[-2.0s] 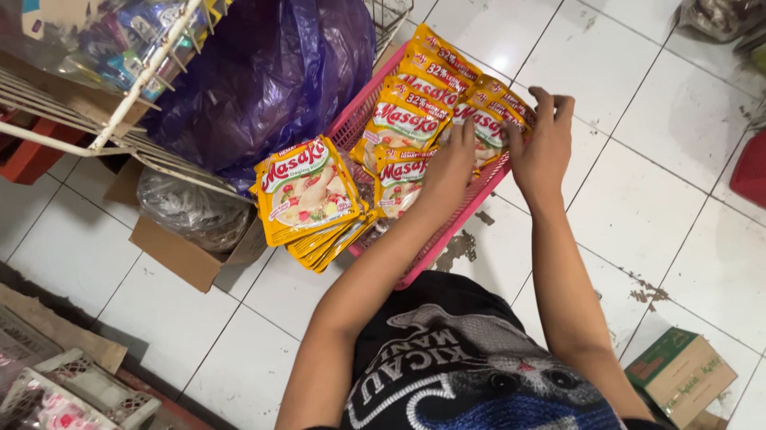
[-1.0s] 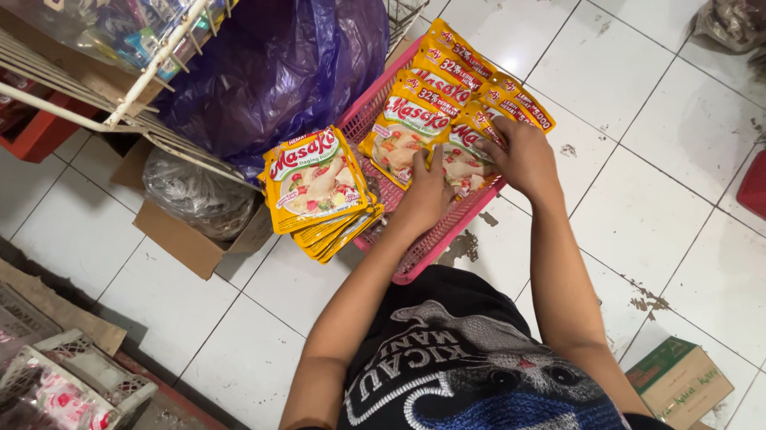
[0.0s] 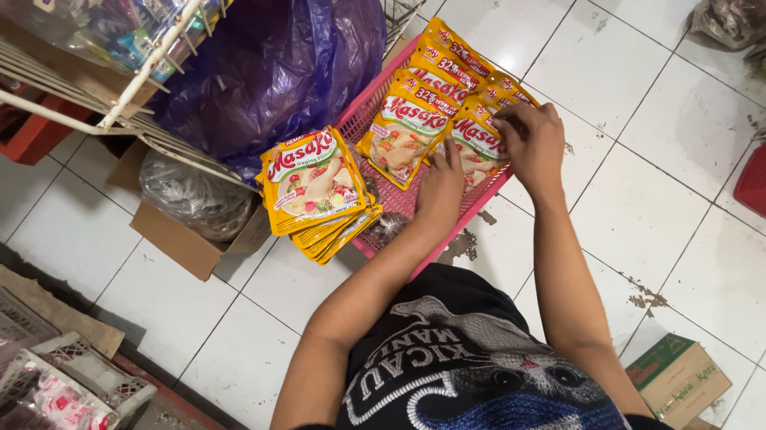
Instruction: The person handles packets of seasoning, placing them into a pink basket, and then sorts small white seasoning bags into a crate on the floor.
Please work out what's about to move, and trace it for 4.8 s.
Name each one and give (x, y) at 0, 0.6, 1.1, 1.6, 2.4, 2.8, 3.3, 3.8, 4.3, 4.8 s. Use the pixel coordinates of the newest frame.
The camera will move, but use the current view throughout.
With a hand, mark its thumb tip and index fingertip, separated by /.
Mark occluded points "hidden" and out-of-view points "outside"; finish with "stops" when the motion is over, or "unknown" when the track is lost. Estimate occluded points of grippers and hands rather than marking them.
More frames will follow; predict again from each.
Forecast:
yellow Masako seasoning packet: (311, 180) (311, 180) (313, 185) (400, 182) (458, 198) (492, 166) (465, 171) (465, 171) (461, 170) (459, 171)
left hand: (448, 175)/(443, 137) (470, 207)/(446, 149) (285, 201)/(252, 185) (356, 204)/(315, 166) (455, 191)/(447, 179) (437, 151)/(435, 122) (435, 191)/(409, 167) (423, 182)/(391, 158) (450, 205)/(442, 152) (454, 209)/(448, 157)
right hand: (496, 122)/(502, 115) (531, 111)/(529, 105) (344, 197)/(347, 178) (437, 198)/(439, 188) (490, 193)/(495, 182) (521, 166)/(525, 156) (481, 160)/(496, 154) (488, 165)/(497, 158) (483, 157)/(502, 145) (466, 172)/(489, 128)

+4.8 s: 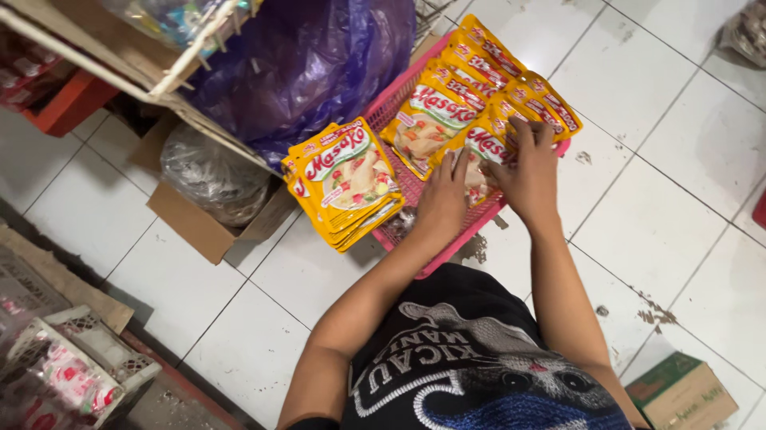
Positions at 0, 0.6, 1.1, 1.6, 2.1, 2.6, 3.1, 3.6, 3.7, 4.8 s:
yellow Masako seasoning packet: (485, 155) (454, 196) (454, 196) hidden hidden hidden hidden hidden hidden hidden
yellow Masako seasoning packet: (346, 172) (355, 170) (436, 158) (480, 166) (470, 168) (462, 177) (462, 177) hidden hidden hidden
yellow Masako seasoning packet: hidden hidden (336, 180) (336, 180) (336, 180) (333, 178) (379, 168) (467, 164) (482, 155) (448, 179)
yellow Masako seasoning packet: hidden hidden hidden hidden hidden hidden (330, 178) (330, 178) (330, 178) (350, 177)
left hand: (470, 199)/(468, 146) (339, 190)/(298, 162) (387, 178)/(387, 155) (468, 203)/(455, 158) (474, 206)/(456, 174) (309, 197)/(278, 173) (347, 193)/(313, 164) (429, 168)/(423, 141) (442, 160)/(434, 127) (333, 182)/(305, 158)
right hand: (486, 162)/(513, 119) (384, 177)/(386, 152) (458, 173)/(467, 130) (495, 167)/(506, 156) (496, 167)/(517, 147) (359, 189)/(364, 153) (399, 183)/(403, 158) (489, 160)/(499, 136) (515, 153)/(526, 135) (396, 184)/(402, 155)

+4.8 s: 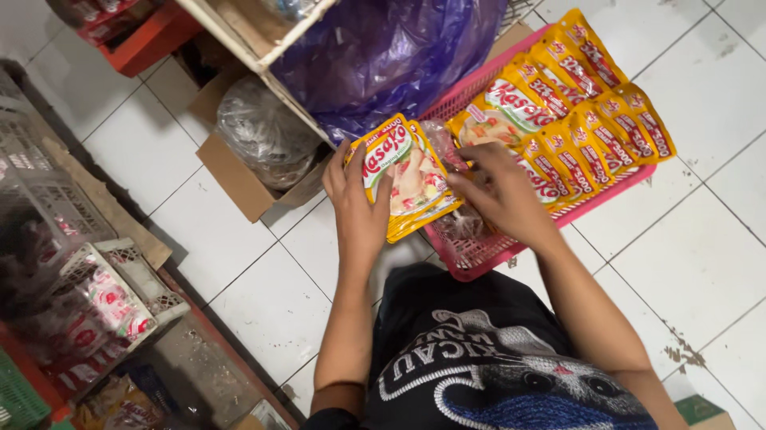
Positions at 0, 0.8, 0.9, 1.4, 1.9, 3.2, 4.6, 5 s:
yellow Masako seasoning packet: (400, 170) (416, 175) (429, 175) (535, 173) (505, 189) (522, 191) hidden hidden
yellow Masako seasoning packet: hidden hidden hidden (400, 175) (400, 175) (400, 175) (428, 177) (438, 184)
left hand: (389, 172)/(364, 145) (388, 171)/(359, 138) (397, 158)/(374, 133) (524, 134)/(531, 118) (495, 169)/(501, 135) (536, 215)/(535, 147) (388, 185)/(372, 164) (388, 181)/(377, 158)
right hand: (452, 183)/(462, 154) (446, 199)/(451, 188) (463, 205)/(467, 187) (548, 196)/(560, 171) (518, 209)/(532, 179) (555, 172)/(566, 166) (457, 178)/(462, 160) (455, 181)/(459, 164)

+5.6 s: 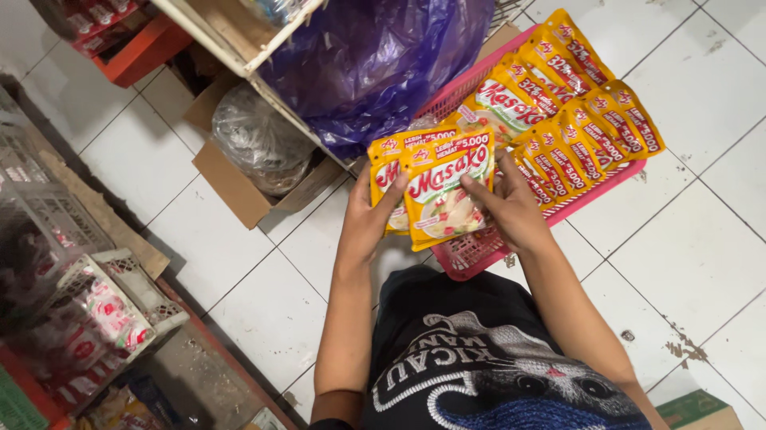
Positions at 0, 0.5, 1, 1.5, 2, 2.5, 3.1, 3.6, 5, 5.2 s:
yellow Masako seasoning packet: (450, 188) (506, 197) (574, 166) (515, 189) (498, 194) (508, 193) stops
yellow Masako seasoning packet: (390, 179) (384, 182) (348, 179) (360, 188) (370, 192) (371, 195) (399, 195) (556, 119) (469, 139) (468, 138)
left hand: (405, 178)/(400, 154) (370, 176)/(364, 167) (322, 166)/(319, 155) (340, 173)/(340, 165) (349, 176)/(347, 166) (351, 185)/(348, 175) (387, 173)/(385, 162) (439, 145)/(437, 124) (507, 156)/(493, 107) (504, 157)/(491, 105)
right hand: (465, 182)/(472, 149) (535, 191)/(542, 178) (603, 179)/(620, 181) (515, 212)/(518, 198) (514, 209)/(524, 199) (483, 132)/(483, 116) (478, 171)/(494, 114) (559, 143)/(563, 145) (511, 124)/(515, 122) (518, 125)/(519, 117)

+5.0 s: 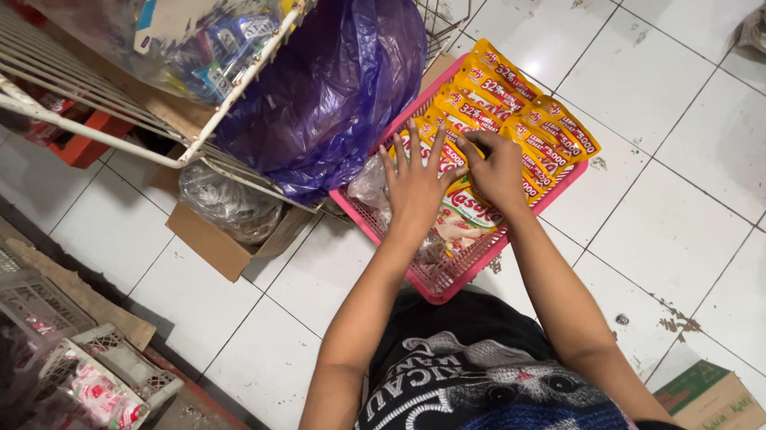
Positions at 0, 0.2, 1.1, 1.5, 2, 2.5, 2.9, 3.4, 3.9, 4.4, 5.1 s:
pink plastic basket: (460, 179) (460, 179) (472, 175) (496, 186) (483, 149) (503, 131) (556, 92) (585, 52) (513, 206) (302, 336) (313, 206)
yellow Masako seasoning packet: (431, 155) (430, 155) (445, 173) stops
left hand: (462, 170)/(441, 127) (461, 171)/(438, 126) (453, 113)/(414, 86) (408, 190)/(406, 141) (412, 172)/(403, 124) (412, 158)/(404, 110) (434, 137)/(421, 93) (435, 97)/(423, 82) (382, 235)/(371, 228) (293, 321)/(280, 311) (323, 296)/(314, 305)
right hand: (460, 140)/(464, 137) (465, 141)/(466, 133) (530, 202)/(519, 207) (560, 200)/(560, 201) (559, 177)/(574, 158) (565, 167)/(583, 154) (591, 145)/(609, 128) (611, 138)/(620, 144) (597, 210)/(603, 207) (465, 209)/(490, 211) (406, 106)/(416, 101)

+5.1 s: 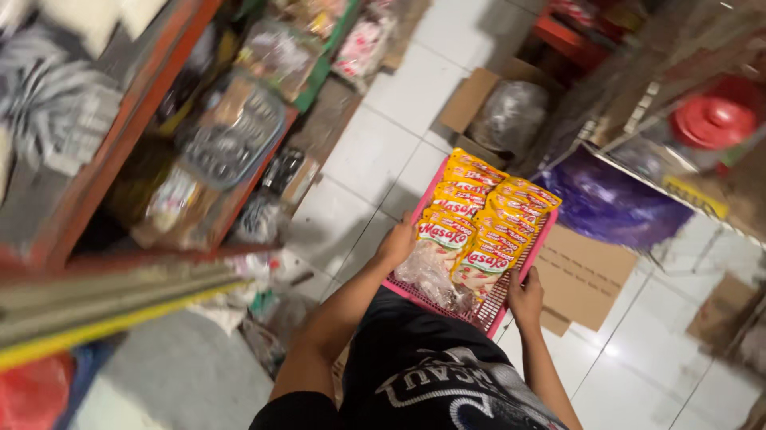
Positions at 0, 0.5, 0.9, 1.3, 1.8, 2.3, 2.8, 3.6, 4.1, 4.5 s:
pink plastic basket: (470, 247) (445, 253) (428, 239) (396, 181) (352, 121) (339, 123) (337, 110) (327, 98) (325, 87) (318, 85)
left hand: (415, 226)/(408, 221) (396, 270)/(382, 261) (380, 253)/(374, 254) (359, 210)/(356, 213) (320, 148)/(317, 148) (327, 141)/(309, 143) (320, 133)/(315, 135) (314, 122)/(312, 123) (309, 106)/(304, 104) (307, 106)/(298, 103)
right hand: (513, 266)/(517, 269) (489, 232)/(494, 235) (460, 202)/(469, 213) (418, 148)/(427, 155) (372, 88)/(380, 93) (356, 104)/(363, 99) (357, 86)/(355, 82) (369, 85)/(370, 82) (365, 81)/(368, 84) (357, 87)/(363, 84)

